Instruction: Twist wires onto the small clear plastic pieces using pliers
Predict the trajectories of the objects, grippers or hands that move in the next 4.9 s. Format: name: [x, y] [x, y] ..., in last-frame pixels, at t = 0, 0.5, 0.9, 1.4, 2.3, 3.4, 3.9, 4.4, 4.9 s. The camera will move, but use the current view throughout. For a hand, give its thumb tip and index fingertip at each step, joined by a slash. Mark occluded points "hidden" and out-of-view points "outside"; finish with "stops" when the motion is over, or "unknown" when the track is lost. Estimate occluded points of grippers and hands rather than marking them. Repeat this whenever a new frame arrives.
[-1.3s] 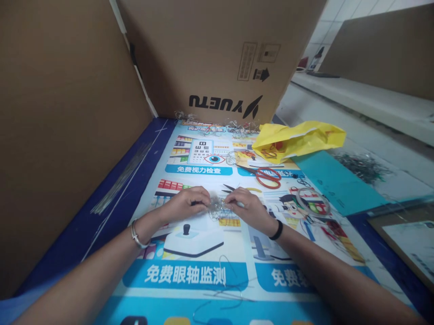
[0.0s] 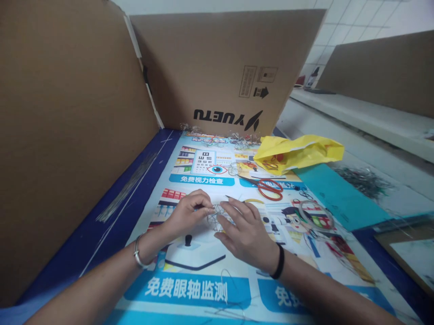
cluster of thin wires with clear plastic pieces: [216, 219] [216, 220] [215, 215] [215, 214] [205, 193] [201, 193] [199, 193] [205, 194] [203, 189]
left hand: [214, 209]/[211, 213] [217, 213]/[215, 217] [212, 205]/[211, 208] [212, 204]/[210, 207] [195, 182]/[195, 183] [191, 188]/[193, 185] [189, 193]/[194, 181] [197, 191]/[201, 191] [190, 187]/[200, 181]
right hand: [218, 234]/[216, 220] [219, 228]/[217, 221] [220, 229]/[216, 221] [220, 226]/[217, 219] [225, 216]/[220, 207] [223, 219]/[217, 210] [223, 220]/[217, 211] [223, 220]/[217, 212] [246, 191]/[242, 185]

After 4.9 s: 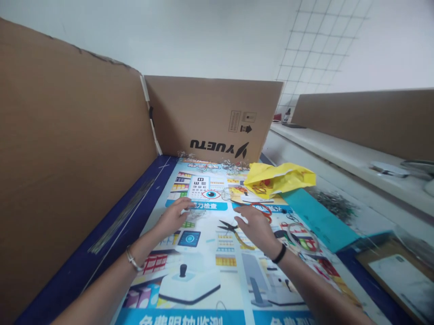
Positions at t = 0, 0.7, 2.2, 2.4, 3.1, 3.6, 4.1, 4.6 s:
left hand: [185, 213]/[195, 207] [178, 208]/[182, 201] [181, 209]/[185, 208] [181, 209]/[185, 208] [181, 209]/[185, 209] [181, 204]/[183, 204] stops
right hand: [237, 216]/[233, 210] [235, 194]/[228, 193] [224, 201]/[227, 205] [223, 202]/[226, 206] [220, 210]/[221, 208] [211, 212]/[216, 215] [237, 195]/[240, 193] [259, 195]/[259, 189]

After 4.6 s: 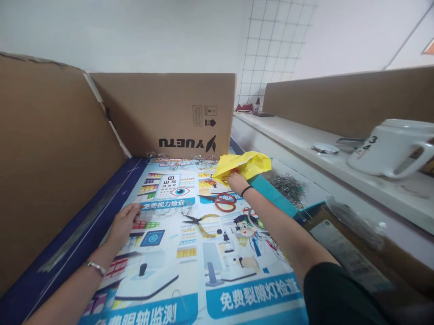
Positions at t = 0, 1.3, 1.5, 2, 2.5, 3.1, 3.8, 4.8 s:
thin red-orange string: hidden [232, 193] [231, 195] [228, 197] [221, 195] [211, 198] [211, 201] [212, 206]
right hand: [225, 185]/[226, 180] [233, 201]/[234, 197] [235, 207]/[234, 205] [237, 209]/[232, 208] [236, 207]/[230, 206] [219, 225]/[211, 228] [214, 235]/[216, 237] [208, 247]/[218, 255]

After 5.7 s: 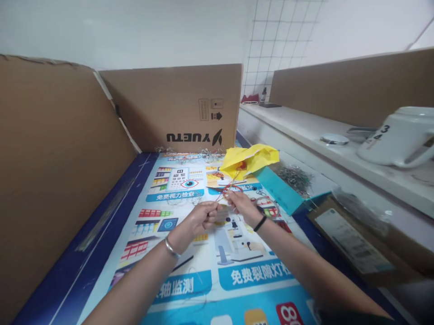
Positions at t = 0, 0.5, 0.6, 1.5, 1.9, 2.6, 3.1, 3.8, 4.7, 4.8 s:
thin red-orange string: [223, 193] [221, 200] [221, 200] [216, 209] stops
left hand: [220, 205]/[219, 210] [213, 203]/[224, 218] [210, 204]/[223, 219] [215, 236]/[219, 244] [205, 229]/[207, 237] [209, 236]/[213, 239] [211, 238]/[213, 240] [213, 240]/[213, 246] stops
right hand: [227, 189]/[227, 199] [217, 201]/[216, 207] [217, 202]/[215, 206] [207, 228]/[215, 233] [213, 234]/[219, 239] [207, 235]/[213, 240] [210, 232]/[215, 238] [210, 233]/[214, 238] [208, 235]/[207, 238] [208, 232]/[206, 235]

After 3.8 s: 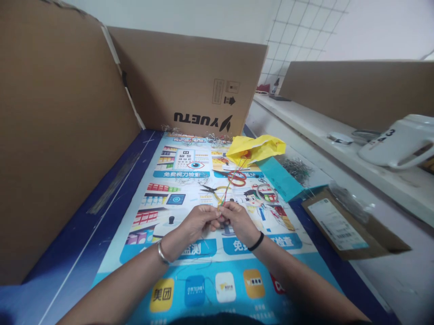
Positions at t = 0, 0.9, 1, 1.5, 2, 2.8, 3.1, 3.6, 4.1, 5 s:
red-handled scissors: [233, 178] [233, 178] [233, 178] [233, 178] [233, 178] [233, 178] [233, 178] [233, 177] [241, 181] [233, 203]
thin red-orange string: [227, 190] [227, 190] [228, 189] [225, 189] [227, 181] [232, 186] [236, 181] [225, 181] [224, 177] [224, 177]
left hand: [224, 213]/[222, 218] [222, 213]/[220, 220] [222, 213]/[220, 220] [217, 210]/[214, 215] [216, 207]/[212, 212] [208, 197]/[208, 202] [228, 201]/[225, 207] [214, 192]/[211, 200] [213, 192]/[211, 198] [211, 189]/[211, 197]
right hand: [220, 207]/[222, 213] [220, 208]/[216, 212] [220, 206]/[215, 209] [236, 162]/[233, 163] [244, 151]/[242, 150] [220, 204]/[217, 209] [222, 202]/[224, 207] [242, 179]/[240, 181] [243, 184]/[241, 178] [226, 201]/[228, 207]

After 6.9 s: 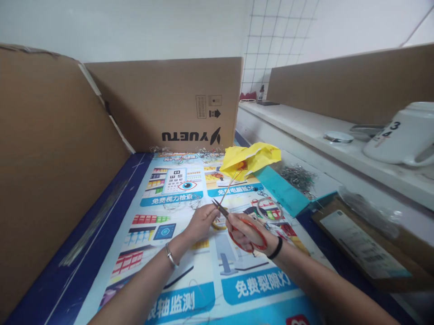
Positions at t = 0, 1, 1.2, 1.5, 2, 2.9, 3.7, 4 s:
red-handled scissors: [237, 226] [250, 207] [250, 212] [242, 223] [232, 211] [243, 212] stops
thin red-orange string: [227, 190] [222, 191] [217, 187] [218, 184] [224, 184] [228, 189] [236, 182] [235, 182]
left hand: [220, 210]/[221, 218] [213, 203]/[216, 211] [202, 196]/[205, 198] [201, 196]/[206, 199] [206, 200]/[212, 204] [216, 199]/[214, 197] [227, 196]/[228, 206] [230, 197]/[227, 206]
right hand: [229, 215]/[232, 230] [244, 197]/[242, 210] [242, 204]/[242, 218] [233, 214]/[231, 229] [224, 202]/[223, 217] [230, 209]/[238, 217] [240, 203]/[238, 216] [238, 196]/[235, 211]

